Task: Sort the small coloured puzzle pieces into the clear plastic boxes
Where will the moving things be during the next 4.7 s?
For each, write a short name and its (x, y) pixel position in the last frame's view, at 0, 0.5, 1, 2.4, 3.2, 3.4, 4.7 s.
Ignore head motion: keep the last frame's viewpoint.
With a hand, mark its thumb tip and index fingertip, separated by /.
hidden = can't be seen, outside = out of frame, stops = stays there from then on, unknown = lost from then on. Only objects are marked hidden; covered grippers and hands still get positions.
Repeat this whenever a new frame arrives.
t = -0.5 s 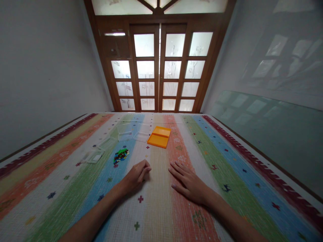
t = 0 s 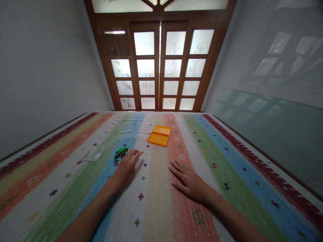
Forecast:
left hand: (138, 159)/(143, 157) (157, 186)/(163, 170) (156, 187)/(162, 169) unknown

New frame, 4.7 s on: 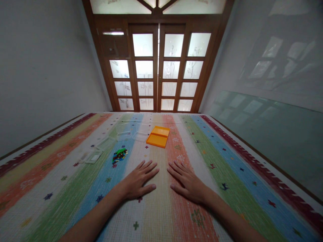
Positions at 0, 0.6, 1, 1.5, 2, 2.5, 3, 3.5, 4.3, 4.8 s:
pile of small coloured puzzle pieces: (120, 156) (120, 156) (120, 156) (120, 156) (123, 152) (129, 155) (140, 161) (145, 161) (157, 177) (163, 177)
left hand: (155, 189)/(160, 171) (155, 189)/(160, 171) (155, 188)/(160, 170) (127, 163)/(127, 153) (128, 153)/(125, 146) (133, 155)/(134, 149) (144, 162)/(147, 154) (150, 161)/(153, 154) (163, 181)/(167, 174) (173, 182)/(171, 178)

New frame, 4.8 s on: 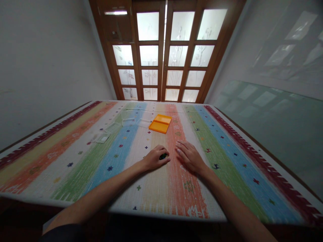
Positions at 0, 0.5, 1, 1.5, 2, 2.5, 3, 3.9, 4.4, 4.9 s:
left hand: (171, 160)/(169, 158) (163, 142)/(167, 149) (144, 129)/(144, 140) (149, 152)/(152, 154) (145, 159)/(155, 150) (149, 160)/(157, 146) (150, 166)/(155, 152) (145, 153)/(150, 147) (149, 154)/(152, 152) (138, 148)/(138, 155)

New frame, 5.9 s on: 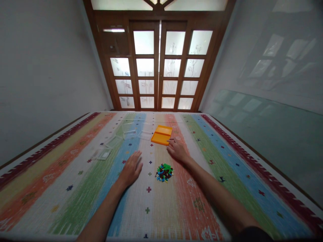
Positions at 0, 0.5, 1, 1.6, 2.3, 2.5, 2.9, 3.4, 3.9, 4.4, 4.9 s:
orange hinged plastic box: (162, 134) (163, 139) (166, 145) stops
clear hinged plastic box: (147, 132) (147, 132) (147, 132) (148, 131) (148, 146) (149, 147) stops
clear hinged plastic box: (130, 130) (130, 130) (130, 130) (130, 130) (130, 130) (130, 130) (130, 130) (129, 129) (124, 125) (178, 147) (191, 149)
left hand: (140, 164)/(141, 154) (141, 164)/(142, 155) (141, 162)/(143, 155) (148, 140)/(148, 136) (147, 158)/(149, 161) (148, 159)/(151, 161) (149, 155)/(149, 154) (131, 136)/(129, 132) (126, 131)/(129, 129) (165, 164)/(176, 161) (134, 143)/(136, 139)
right hand: (168, 147)/(166, 143) (170, 150)/(169, 151) (174, 158)/(173, 160) (174, 158)/(172, 159) (174, 158)/(172, 159) (174, 158)/(172, 159) (174, 158)/(172, 159) (175, 159)/(171, 156) (175, 157)/(172, 153) (176, 165)/(172, 161) (192, 160)/(191, 163)

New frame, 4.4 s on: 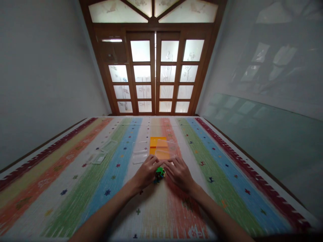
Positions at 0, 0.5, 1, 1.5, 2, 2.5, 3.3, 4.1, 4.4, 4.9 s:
clear hinged plastic box: (166, 149) (180, 151) (176, 151) stops
clear hinged plastic box: (109, 145) (109, 145) (109, 144) (110, 145) (120, 155) (123, 156) stops
small clear plastic box with white label: (97, 159) (97, 159) (97, 159) (97, 159) (97, 159) (97, 159) (96, 161) (149, 166) (157, 162) (155, 156)
left hand: (156, 166)/(166, 163) (127, 147)/(130, 143) (111, 150)/(111, 146) (112, 152)/(114, 153) (118, 168)/(121, 169) (121, 169)/(124, 169) (99, 165)/(100, 164) (150, 168)/(155, 166) (155, 166)/(158, 159) (157, 167)/(154, 145)
right hand: (166, 167)/(163, 163) (184, 162)/(183, 165) (181, 163)/(180, 165) (181, 163)/(180, 165) (181, 163)/(179, 161) (181, 163)/(179, 162) (182, 164)/(180, 160) (162, 172)/(161, 153) (161, 167)/(162, 149) (162, 165)/(161, 146)

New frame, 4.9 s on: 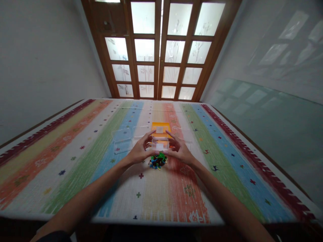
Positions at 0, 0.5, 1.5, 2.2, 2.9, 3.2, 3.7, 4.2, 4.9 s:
small clear plastic box with white label: (160, 143) (148, 139) (144, 142) (145, 149) (145, 150) (146, 150) (149, 151) (151, 151) (150, 156)
left hand: (159, 153)/(156, 131) (155, 154)/(149, 134) (151, 152)/(144, 130) (154, 154)/(147, 132) (154, 154)/(147, 133) (154, 155)/(148, 134) (155, 156)/(149, 136) (155, 157)/(149, 136) (156, 159)/(152, 138)
right hand: (164, 152)/(165, 131) (166, 155)/(166, 157) (169, 158)/(166, 159) (168, 157)/(168, 159) (171, 158)/(167, 158) (170, 159)/(168, 160) (171, 159)/(168, 160) (169, 159)/(168, 160) (162, 152)/(162, 155)

